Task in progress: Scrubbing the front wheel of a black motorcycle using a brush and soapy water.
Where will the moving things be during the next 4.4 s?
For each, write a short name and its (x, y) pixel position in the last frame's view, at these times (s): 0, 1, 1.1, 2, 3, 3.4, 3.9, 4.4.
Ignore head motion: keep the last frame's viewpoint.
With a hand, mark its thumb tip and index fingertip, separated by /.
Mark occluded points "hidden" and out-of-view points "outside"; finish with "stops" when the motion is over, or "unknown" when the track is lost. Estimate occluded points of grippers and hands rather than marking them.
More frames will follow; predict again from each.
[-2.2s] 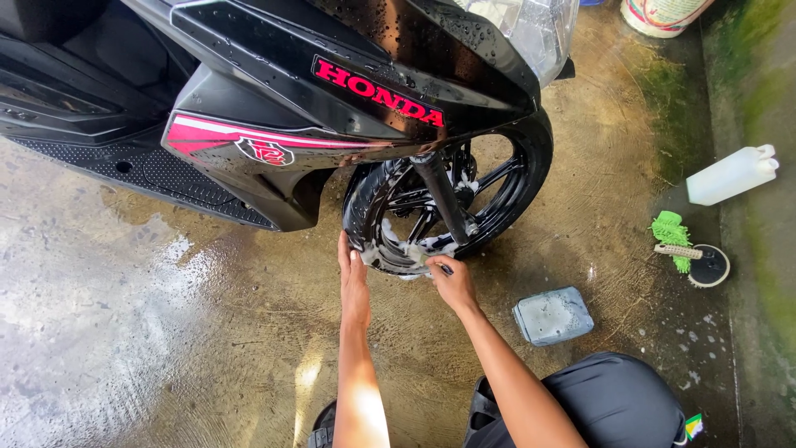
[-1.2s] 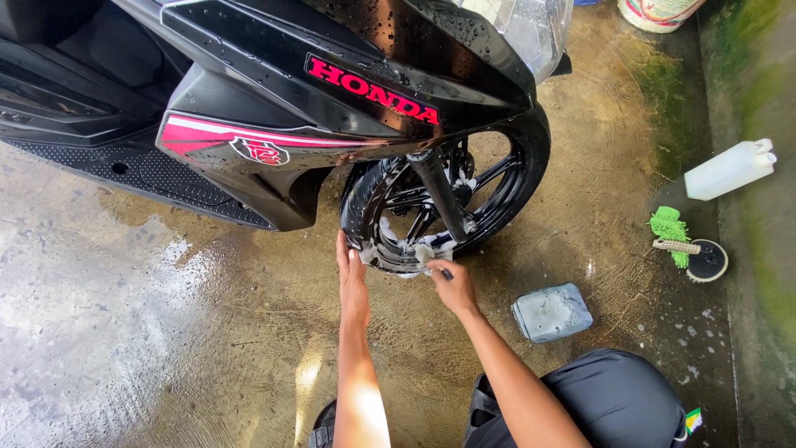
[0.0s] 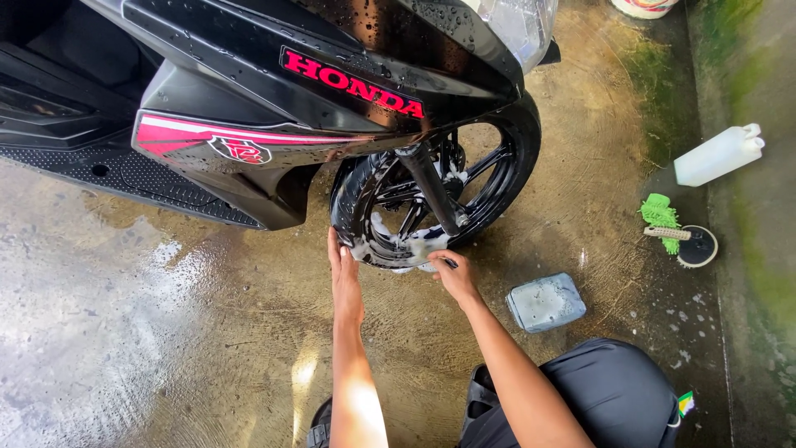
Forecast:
small black-handled paintbrush: (435, 255) (429, 255) (438, 253) (425, 256) (439, 252) (436, 255) (434, 256) (448, 243)
left hand: (345, 245)/(329, 226) (344, 244)/(329, 226) (345, 245)/(329, 226) (345, 245)/(329, 226) (345, 247)/(330, 227) (347, 248)/(331, 228) (354, 247)/(333, 226) (367, 256)/(333, 224)

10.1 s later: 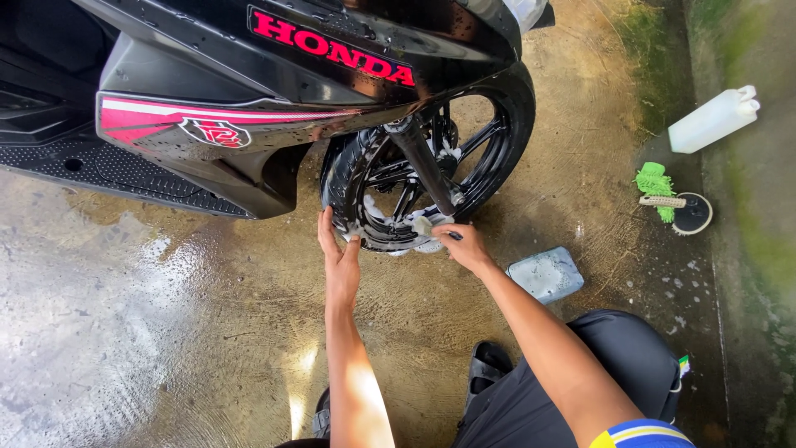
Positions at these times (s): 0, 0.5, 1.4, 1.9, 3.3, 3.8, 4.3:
right hand: (439, 238)/(430, 229) (440, 237)/(435, 230) (441, 239)/(434, 233) (443, 236)/(436, 230) (426, 243)/(420, 237) (417, 241)/(416, 234) (420, 233)/(418, 226)

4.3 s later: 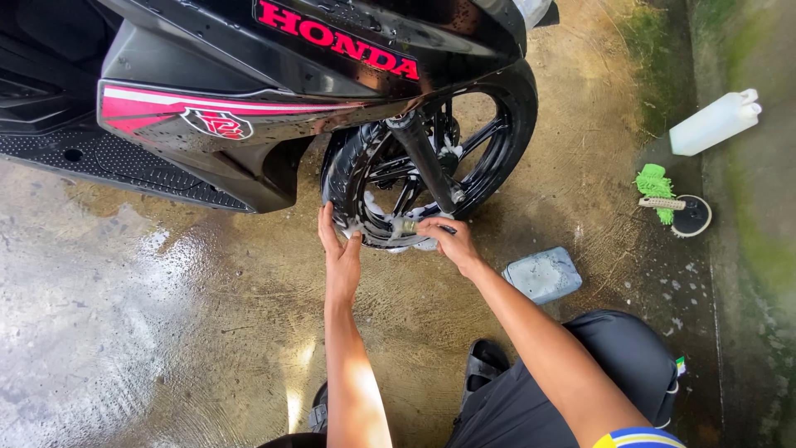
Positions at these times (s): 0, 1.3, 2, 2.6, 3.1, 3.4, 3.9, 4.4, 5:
small black-handled paintbrush: (427, 228) (421, 231) (420, 229) (418, 230) (418, 227) (416, 226) (418, 225) (414, 229) (409, 233)
right hand: (420, 232)/(418, 225) (415, 238)/(414, 236) (420, 233)/(413, 226) (412, 236)/(410, 231) (416, 234)/(410, 229) (411, 232)/(406, 227) (416, 232)/(408, 226) (413, 237)/(405, 231) (404, 241)/(399, 235)

